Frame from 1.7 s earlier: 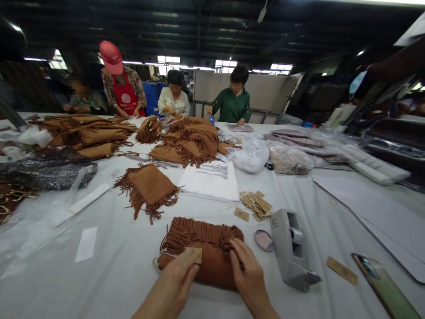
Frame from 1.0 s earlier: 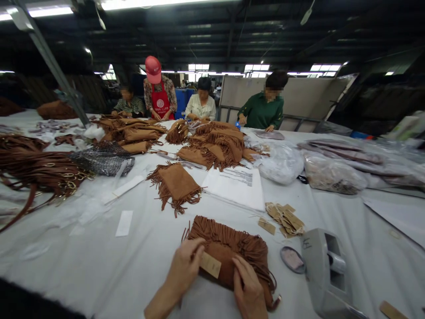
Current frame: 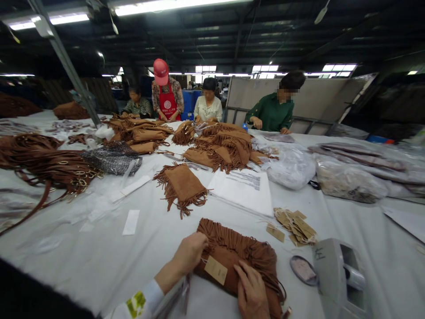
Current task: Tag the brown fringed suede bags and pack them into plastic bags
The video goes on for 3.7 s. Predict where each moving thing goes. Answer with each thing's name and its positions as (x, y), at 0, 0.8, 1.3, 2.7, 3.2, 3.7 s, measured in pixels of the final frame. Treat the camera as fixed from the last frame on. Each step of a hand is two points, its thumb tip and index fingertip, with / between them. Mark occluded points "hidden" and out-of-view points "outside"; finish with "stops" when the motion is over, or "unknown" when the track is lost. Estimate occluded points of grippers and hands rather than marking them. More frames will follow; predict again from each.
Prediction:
brown fringed suede bag: (237, 264) (232, 265) (232, 265) (231, 263) (228, 262) (225, 274)
left hand: (203, 244)/(205, 248) (158, 317)/outside (169, 313)/(173, 318) (218, 302)/(225, 289) (205, 282)/(222, 279) unknown
right hand: (242, 281)/(235, 265) (227, 282)/(226, 265) (196, 293)/(198, 272) (242, 248)/(239, 241) (229, 241)/(230, 241) (226, 248)/(229, 246)

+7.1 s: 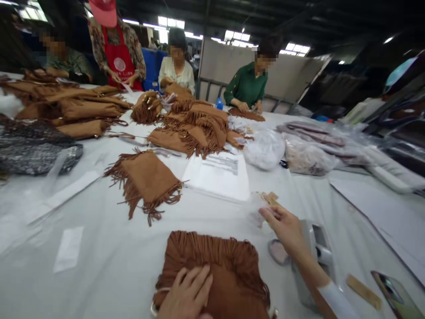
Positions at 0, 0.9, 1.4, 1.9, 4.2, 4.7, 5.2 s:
brown fringed suede bag: hidden (222, 301) (218, 288) (232, 265) hidden (222, 283) (222, 283)
printed clear plastic bag: hidden hidden hidden hidden (222, 191) (219, 194) (208, 218)
small clear plastic sleeve: (256, 214) (186, 302) (190, 287) hidden hidden (194, 291) (194, 291)
right hand: (260, 208)/(261, 211) (191, 304)/(182, 304) (278, 264)/(278, 251) (268, 228)/(260, 226) unknown

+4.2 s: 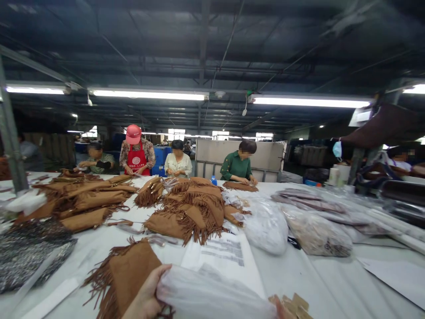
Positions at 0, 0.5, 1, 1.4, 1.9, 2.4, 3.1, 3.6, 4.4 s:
printed clear plastic bag: (214, 297) (214, 303) outside outside outside outside outside outside outside
left hand: (175, 262)/(173, 273) outside outside outside outside outside outside outside outside

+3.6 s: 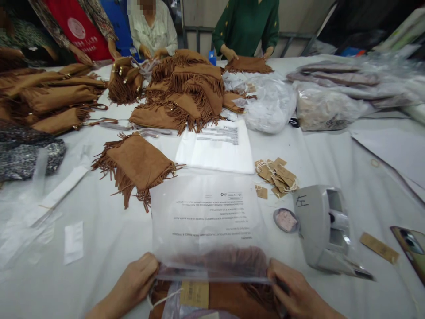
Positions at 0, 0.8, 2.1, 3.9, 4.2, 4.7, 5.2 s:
brown fringed suede bag: (212, 288) (216, 276) (219, 284) (212, 237) (213, 181) (205, 212) (204, 213)
printed clear plastic bag: (209, 229) (212, 224) (213, 240) (215, 227) (215, 182) (203, 223) (202, 230)
small clear plastic sleeve: (183, 300) (186, 290) (188, 296) (186, 239) (194, 187) (181, 212) (180, 217)
kraft paper hang tag: (195, 293) (195, 292) (194, 314) (192, 255) (190, 240) (186, 204) (184, 209)
left hand: (155, 267)/(155, 276) (160, 259)/(149, 270) outside/(158, 299) (167, 260)/(167, 266) (171, 217)/(173, 219) (141, 251)/(139, 249) (151, 256)/(143, 244)
right hand: (272, 275)/(274, 285) (269, 264)/(278, 274) outside/(277, 297) unknown

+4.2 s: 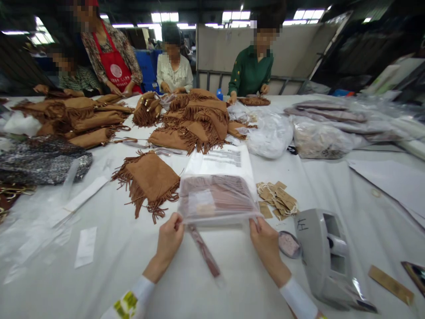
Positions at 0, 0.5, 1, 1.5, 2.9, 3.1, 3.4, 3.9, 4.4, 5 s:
brown fringed suede bag: (216, 197) (207, 225) (205, 229) (202, 230) (203, 235) (204, 244) (211, 240) (210, 241) (209, 242) (202, 276)
printed clear plastic bag: (218, 198) (206, 235) (204, 242) (204, 243) (201, 261) (202, 268) (209, 265) (210, 272) (208, 266) (203, 265)
small clear plastic sleeve: (200, 200) (186, 223) (184, 230) (183, 231) (185, 238) (184, 246) (184, 246) (185, 246) (185, 246) (179, 277)
kraft paper hang tag: (193, 252) (192, 216) (189, 222) (188, 222) (189, 232) (188, 239) (188, 239) (188, 239) (188, 238) (183, 266)
left hand: (177, 228)/(178, 230) (148, 257)/(145, 256) (155, 264)/(148, 253) (142, 280)/(138, 268) outside (197, 307)/(194, 317) (246, 221)/(247, 212) unknown
right hand: (256, 225)/(252, 227) (239, 298)/(235, 286) outside/(202, 306) (218, 281)/(199, 262) unknown

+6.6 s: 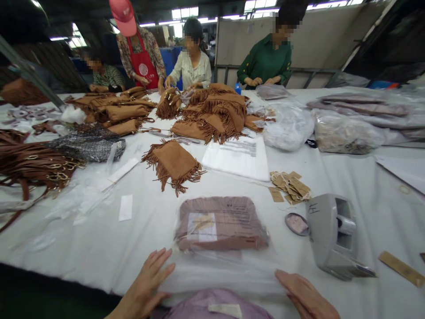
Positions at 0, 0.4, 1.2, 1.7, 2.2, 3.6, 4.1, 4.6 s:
brown fringed suede bag: (221, 224) (221, 224) (221, 224) (221, 224) (224, 233) stops
left hand: (163, 285)/(171, 265) (151, 290)/(158, 268) (174, 278)/(188, 272) (175, 252)/(177, 257) (178, 230)/(179, 235) (174, 230)/(171, 235) (177, 226)/(175, 224) (249, 300)/(263, 275)

